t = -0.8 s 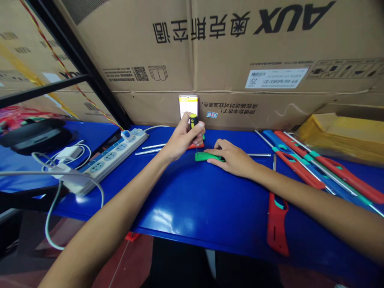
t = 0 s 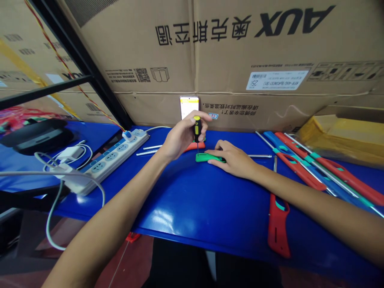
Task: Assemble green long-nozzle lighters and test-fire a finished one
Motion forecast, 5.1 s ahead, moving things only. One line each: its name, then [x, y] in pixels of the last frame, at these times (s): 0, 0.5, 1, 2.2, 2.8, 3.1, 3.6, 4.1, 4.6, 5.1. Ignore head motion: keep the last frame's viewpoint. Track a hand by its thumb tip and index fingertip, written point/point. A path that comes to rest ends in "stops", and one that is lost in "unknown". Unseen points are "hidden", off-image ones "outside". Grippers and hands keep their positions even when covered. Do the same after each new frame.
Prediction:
black and yellow screwdriver: [197, 132] [195, 133] [195, 132] [197, 131] [183, 122] [192, 145] [195, 150] [203, 153] stops
left hand: [204, 119]/[206, 122] [208, 124]/[198, 125] [210, 128]/[201, 125] [210, 137]/[203, 131] [199, 115]/[188, 125] [193, 150]/[193, 145] [194, 154]/[199, 152] [196, 156]/[202, 160] [196, 158]/[198, 159] [200, 158]/[195, 159]

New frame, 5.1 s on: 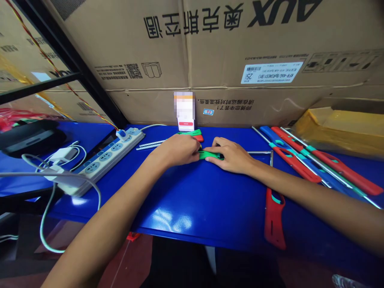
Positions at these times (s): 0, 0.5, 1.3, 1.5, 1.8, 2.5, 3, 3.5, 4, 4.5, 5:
green long-nozzle lighter: [215, 155] [215, 156] [215, 156] [215, 156] [214, 156] [215, 155] [214, 155] [214, 156] [213, 156] [219, 157] [217, 148]
left hand: [196, 155]/[191, 156] [191, 153]/[193, 157] [195, 151]/[196, 150] [195, 151]/[194, 152] [197, 154]/[193, 154] [195, 151]/[193, 154] [191, 152]/[189, 155] [183, 160]/[184, 160] [193, 142]/[193, 144] [200, 164]/[202, 157] [199, 153]/[200, 149]
right hand: [206, 158]/[202, 154] [206, 158]/[201, 152] [206, 158]/[203, 155] [206, 158]/[203, 155] [206, 158]/[202, 153] [206, 158]/[202, 154] [206, 158]/[201, 152] [207, 159]/[202, 153] [208, 160]/[207, 155] [224, 162]/[219, 157] [224, 152]/[222, 150]

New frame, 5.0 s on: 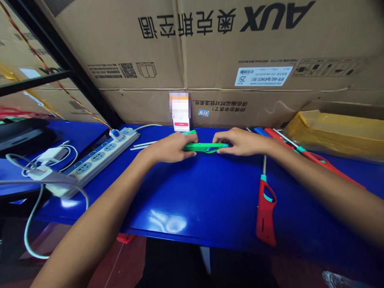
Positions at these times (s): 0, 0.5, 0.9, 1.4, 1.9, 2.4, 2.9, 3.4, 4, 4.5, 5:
black and yellow screwdriver: [189, 148] [189, 148] [189, 148] [189, 148] [189, 148] [189, 148] [189, 148] [189, 148] [188, 147] [187, 147] [181, 119]
green long-nozzle lighter: [212, 148] [211, 145] [215, 143] [215, 143] [215, 143] [215, 143] [215, 144] [228, 146] [222, 148] [213, 155] [215, 145]
left hand: [194, 153]/[195, 149] [196, 153]/[201, 145] [203, 148]/[204, 139] [206, 149]/[202, 138] [209, 150]/[204, 137] [212, 152]/[204, 138] [208, 155]/[203, 142] [192, 146]/[196, 145] [191, 149]/[194, 145] [187, 151]/[185, 150] [180, 116]/[172, 111]
right hand: [218, 152]/[217, 150] [214, 147]/[214, 149] [213, 151]/[207, 142] [209, 147]/[204, 140] [209, 147]/[206, 140] [211, 150]/[206, 140] [210, 151]/[208, 138] [223, 156]/[224, 139] [219, 156]/[215, 145] [212, 161]/[208, 156] [211, 150]/[207, 143]

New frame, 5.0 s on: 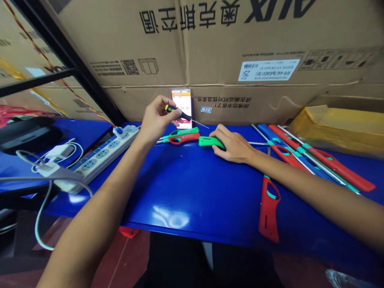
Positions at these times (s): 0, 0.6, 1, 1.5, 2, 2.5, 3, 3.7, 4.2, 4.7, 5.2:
black and yellow screwdriver: [183, 115] [174, 119] [175, 118] [174, 118] [175, 117] [175, 117] [175, 122] [180, 129] [182, 132] [188, 146] [190, 154]
left hand: [182, 113]/[174, 107] [174, 114]/[171, 113] [174, 114]/[171, 112] [174, 113]/[171, 113] [175, 113]/[171, 112] [177, 113]/[172, 112] [176, 118]/[175, 117] [182, 124]/[183, 125] [184, 127]/[187, 128] [195, 138]/[193, 136] [197, 146]/[199, 139]

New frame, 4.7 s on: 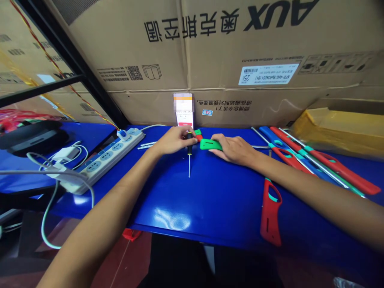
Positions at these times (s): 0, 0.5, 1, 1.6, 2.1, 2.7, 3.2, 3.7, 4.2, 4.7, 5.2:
black and yellow screwdriver: [190, 149] [192, 157] [190, 149] hidden hidden hidden hidden hidden hidden hidden hidden
green long-nozzle lighter: [218, 145] [216, 145] [217, 146] [218, 145] [218, 145] [216, 145] [219, 147] [219, 150] [219, 154] stops
left hand: [196, 141]/[194, 139] [198, 149]/[201, 142] [195, 154]/[201, 145] [207, 153]/[205, 147] [207, 154]/[204, 149] [205, 155]/[200, 151] [202, 156]/[199, 152] [198, 157]/[196, 152] [211, 158]/[210, 151] [210, 159]/[207, 157] [210, 159]/[208, 156]
right hand: [210, 151]/[211, 140] [209, 150]/[209, 142] [209, 151]/[208, 145] [212, 149]/[210, 145] [212, 148]/[211, 144] [212, 147]/[210, 142] [214, 156]/[212, 147] [225, 157]/[222, 149] [223, 160]/[222, 152] [224, 157]/[224, 155] [230, 154]/[226, 154]

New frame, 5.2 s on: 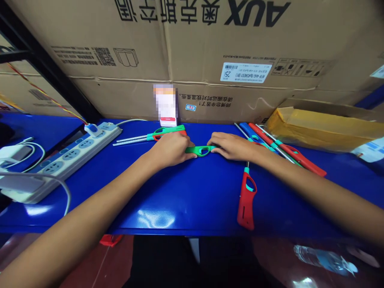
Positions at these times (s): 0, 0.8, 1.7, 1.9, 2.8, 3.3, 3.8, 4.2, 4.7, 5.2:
green long-nozzle lighter: [203, 150] [206, 150] [207, 157] [208, 163] [203, 150] [201, 152] stops
left hand: [194, 155]/[191, 152] [196, 154]/[193, 151] [201, 157]/[198, 155] [205, 163]/[199, 162] [200, 156]/[195, 153] [196, 158]/[197, 150] [181, 156]/[182, 155] stops
right hand: [213, 150]/[210, 150] [216, 148]/[215, 149] [213, 155]/[213, 155] [216, 161]/[217, 161] [221, 152]/[219, 148] [208, 152]/[206, 151] [209, 151]/[206, 152] [209, 151]/[206, 152] [209, 151]/[206, 151] [195, 156]/[194, 152]

